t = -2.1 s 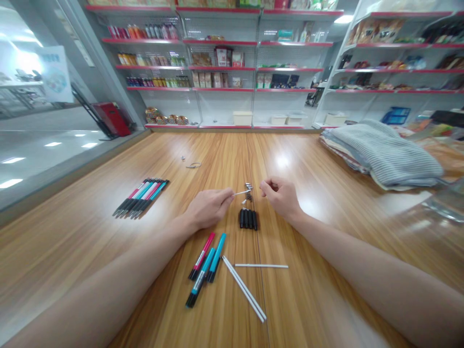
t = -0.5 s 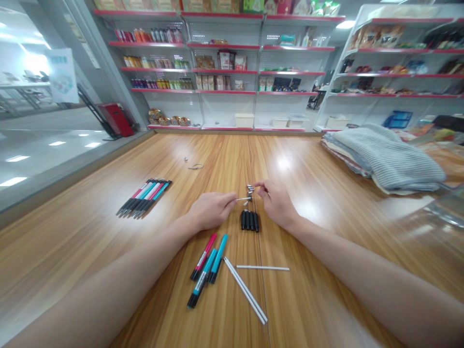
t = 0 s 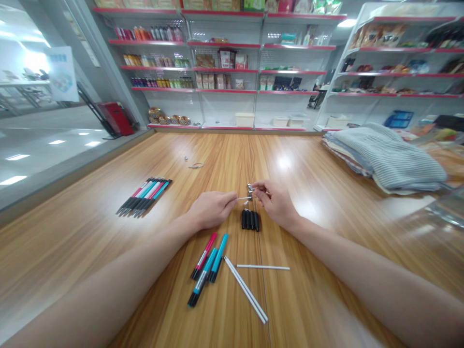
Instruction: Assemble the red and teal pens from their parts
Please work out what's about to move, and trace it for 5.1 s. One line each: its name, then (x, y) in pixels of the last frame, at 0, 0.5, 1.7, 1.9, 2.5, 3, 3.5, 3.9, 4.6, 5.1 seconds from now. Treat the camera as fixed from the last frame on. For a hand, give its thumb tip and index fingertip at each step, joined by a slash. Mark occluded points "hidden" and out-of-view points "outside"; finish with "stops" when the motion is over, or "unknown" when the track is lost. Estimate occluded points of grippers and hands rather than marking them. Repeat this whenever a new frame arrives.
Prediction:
black pen grip: (257, 221) (257, 221) (257, 221) (257, 221) (266, 224) (258, 197) (260, 196) (260, 196) (256, 196) (245, 199)
left hand: (237, 202)/(232, 206) (237, 202)/(232, 206) (237, 202)/(232, 206) (236, 202)/(232, 205) (237, 203)/(232, 205) (236, 202)/(232, 205) (237, 202)/(232, 205) (237, 202)/(232, 205) (237, 202)/(232, 205) (242, 204)/(240, 198)
right hand: (258, 191)/(252, 187) (254, 198)/(249, 194) (260, 196)/(255, 192) (257, 203)/(256, 195) (273, 219)/(263, 219) (265, 199)/(263, 198) (267, 197)/(266, 196) (267, 197)/(267, 196) (264, 198)/(262, 195) (254, 201)/(252, 197)

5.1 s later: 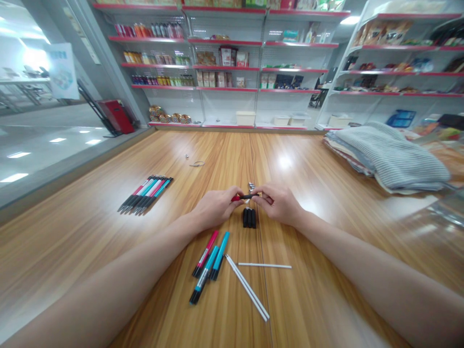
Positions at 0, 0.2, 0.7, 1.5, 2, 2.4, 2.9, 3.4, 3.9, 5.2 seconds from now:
red pen with white refill: (236, 198) (238, 198) (239, 200) (242, 200) (238, 201) (238, 201) (238, 202) (241, 202) (242, 203) (245, 203)
right hand: (256, 199)/(253, 195) (255, 199)/(253, 195) (253, 205)/(251, 198) (253, 204)/(252, 200) (253, 205)/(253, 203) (253, 204)/(253, 203) (252, 206)/(257, 209) (253, 204)/(260, 211) (253, 204)/(257, 208) (253, 204)/(254, 206)

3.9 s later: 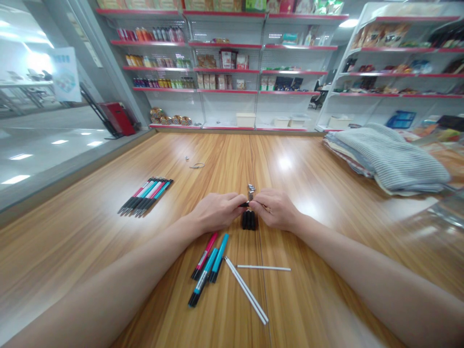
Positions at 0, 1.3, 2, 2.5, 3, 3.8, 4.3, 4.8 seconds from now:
red pen with white refill: (241, 205) (244, 204) (239, 200) (235, 197) (235, 198) (226, 185) (218, 189) (220, 187)
black pen grip: (246, 205) (247, 203) (247, 199) (241, 196) (241, 197) (233, 179) (216, 171) (230, 179)
left hand: (244, 209)/(243, 204) (246, 209)/(241, 207) (244, 205)/(238, 202) (239, 203)/(231, 201) (239, 203)/(232, 202) (232, 187)/(231, 191) (220, 176)/(222, 184) (229, 186)/(231, 188)
right hand: (252, 206)/(256, 210) (252, 206)/(254, 208) (261, 186)/(263, 201) (258, 194)/(250, 191) (258, 194)/(250, 191) (259, 195)/(257, 196) (260, 195)/(259, 197) (260, 191)/(258, 191)

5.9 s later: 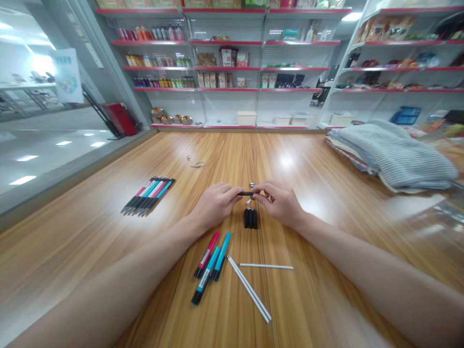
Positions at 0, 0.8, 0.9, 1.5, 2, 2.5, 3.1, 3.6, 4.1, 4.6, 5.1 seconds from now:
red pen with white refill: (238, 194) (237, 192) (237, 192) (239, 195) (240, 198) (241, 198) (241, 200) (231, 187) (231, 185) (241, 195) (240, 199)
black pen grip: (246, 193) (246, 192) (246, 192) (248, 196) (248, 198) (249, 197) (249, 199) (239, 180) (233, 175) (249, 193) (248, 198)
silver pen tip: (254, 193) (254, 192) (254, 192) (255, 197) hidden hidden hidden (245, 173) (233, 166) hidden hidden
left hand: (241, 198)/(244, 192) (239, 196)/(240, 194) (240, 196)/(240, 194) (242, 199)/(243, 197) (244, 201)/(243, 201) (243, 201)/(243, 201) (241, 201)/(242, 203) (236, 190)/(235, 191) (237, 188)/(233, 193) (242, 199)/(242, 199) (239, 201)/(236, 206)
right hand: (257, 196)/(253, 192) (257, 192)/(255, 194) (257, 193)/(257, 195) (258, 194)/(260, 201) (256, 196)/(260, 203) (257, 196)/(265, 205) (258, 196)/(267, 206) (262, 189)/(262, 200) (259, 191)/(258, 194) (256, 194)/(256, 191) (256, 196)/(261, 202)

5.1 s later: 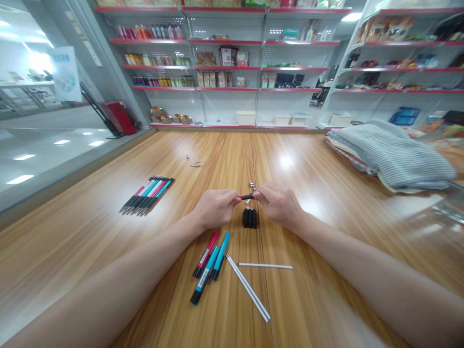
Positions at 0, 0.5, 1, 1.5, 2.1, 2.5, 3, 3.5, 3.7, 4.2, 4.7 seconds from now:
red pen with white refill: (239, 198) (242, 196) (240, 185) (244, 185) (247, 203) (243, 195) (245, 189) (218, 171) (231, 177) (218, 163) (163, 140)
black pen grip: (247, 197) (252, 194) (260, 185) (261, 186) (263, 203) (259, 195) (262, 188) (206, 158) (227, 165) (210, 147) (169, 123)
silver pen tip: hidden hidden hidden hidden hidden hidden hidden (198, 157) (221, 160) (202, 146) (169, 125)
left hand: (239, 200)/(235, 205) (239, 197)/(235, 205) (229, 182)/(227, 195) (226, 187)/(225, 186) (227, 189)/(229, 200) (228, 189)/(228, 197) (234, 191)/(235, 193) (231, 185)/(228, 185) (239, 192)/(237, 191) (224, 179)/(222, 174) (166, 151)/(167, 152)
right hand: (255, 195)/(260, 201) (261, 192)/(266, 200) (270, 183)/(274, 194) (269, 184)/(278, 199) (261, 192)/(267, 200) (260, 191)/(266, 200) (265, 187)/(273, 199) (265, 185)/(264, 186) (265, 185)/(263, 187) stops

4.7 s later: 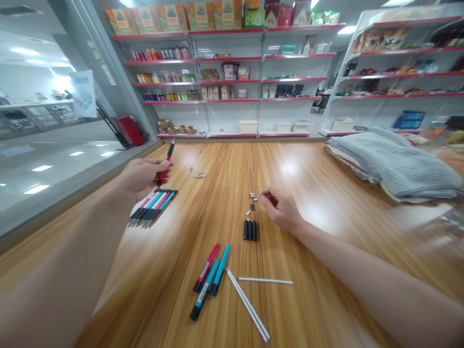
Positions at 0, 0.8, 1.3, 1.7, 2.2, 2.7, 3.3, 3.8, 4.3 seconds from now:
red pen with white refill: (165, 164) (148, 165) (141, 187) (136, 202) (137, 203) stops
black pen grip: (170, 150) hidden hidden hidden hidden (127, 216) stops
red pen barrel: (207, 268) (207, 268) (207, 268) (207, 268) (207, 268) (207, 268) (207, 268) (206, 268) (217, 224)
left hand: (170, 165)/(171, 166) (157, 171)/(153, 173) unknown

